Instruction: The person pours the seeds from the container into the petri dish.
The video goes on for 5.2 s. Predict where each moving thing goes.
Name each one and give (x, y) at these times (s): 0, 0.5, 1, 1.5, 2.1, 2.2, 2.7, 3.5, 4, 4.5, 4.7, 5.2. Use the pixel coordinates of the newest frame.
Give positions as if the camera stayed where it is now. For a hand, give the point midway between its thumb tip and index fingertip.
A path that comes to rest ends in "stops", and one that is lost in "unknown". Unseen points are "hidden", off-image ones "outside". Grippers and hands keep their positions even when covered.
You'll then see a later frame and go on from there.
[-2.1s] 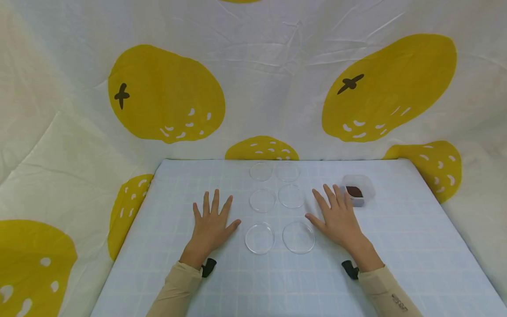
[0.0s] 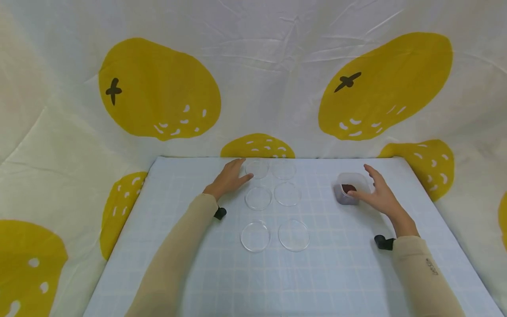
clear plastic seed container: (351, 188) (350, 188) (350, 187) (344, 181) (332, 170) (330, 169) (314, 160) (286, 157) (275, 157) (271, 159) stops
right hand: (360, 178) (357, 183) (357, 185) (352, 179) (337, 167) (334, 166) (318, 160) (288, 156) (277, 157) (272, 158) stops

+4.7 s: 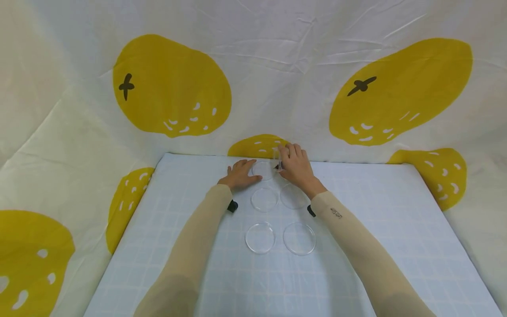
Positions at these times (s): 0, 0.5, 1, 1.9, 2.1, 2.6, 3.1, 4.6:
clear plastic seed container: (280, 160) (278, 159) (278, 159) (279, 159) (278, 158) (277, 157) (276, 156) (320, 171)
right hand: (279, 159) (277, 158) (276, 159) (276, 159) (275, 158) (274, 158) (275, 155) (328, 165)

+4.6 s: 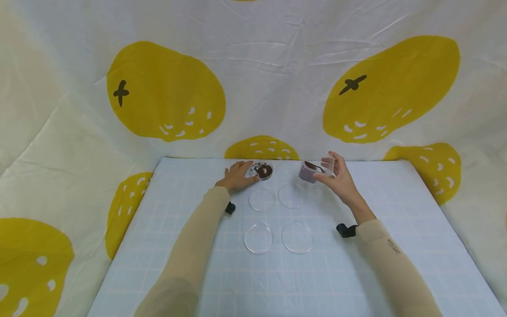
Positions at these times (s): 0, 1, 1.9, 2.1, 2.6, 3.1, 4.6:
clear plastic seed container: (314, 170) (354, 173) stops
right hand: (323, 164) (359, 170) (359, 172) (361, 168) (335, 164) (309, 168) (290, 173)

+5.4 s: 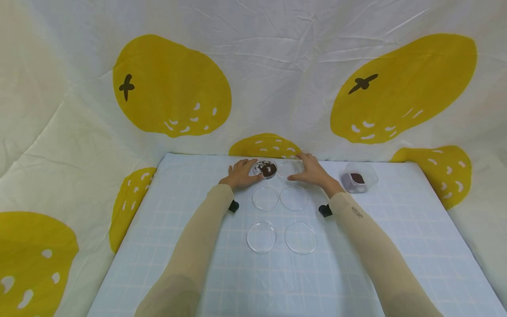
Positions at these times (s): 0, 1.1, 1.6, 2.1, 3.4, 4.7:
clear round petri dish lid: (292, 168) (282, 163) (273, 163) (268, 164) (262, 166) (263, 168)
right hand: (292, 166) (279, 161) (271, 160) (265, 161) (260, 165) (272, 160)

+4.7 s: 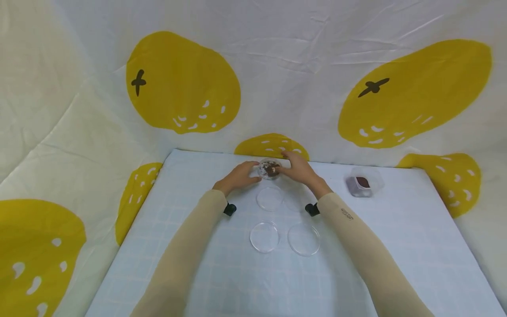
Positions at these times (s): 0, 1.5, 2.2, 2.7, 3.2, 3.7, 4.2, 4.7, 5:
clear plastic seed container: (364, 182) (364, 182) (364, 182) (364, 181) (362, 181) (353, 181) (338, 180) (323, 179) (313, 181)
left hand: (259, 172) (258, 198) (260, 196) stops
right hand: (278, 160) (334, 186) (373, 176) (372, 180) (370, 180) (360, 177) (344, 177) (327, 178) (316, 180)

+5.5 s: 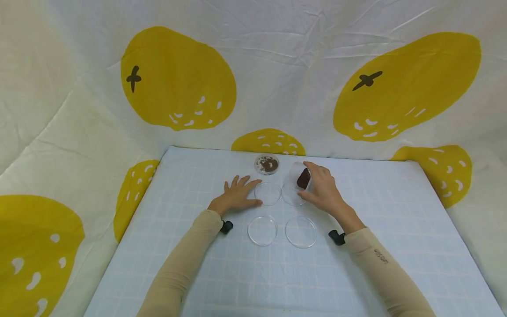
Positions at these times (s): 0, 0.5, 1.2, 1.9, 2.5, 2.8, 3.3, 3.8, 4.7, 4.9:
clear plastic seed container: (300, 178) (292, 179) (288, 180) (285, 180) stops
right hand: (301, 179) (293, 182) (286, 184) (283, 184) (282, 183) (282, 183) (281, 183) stops

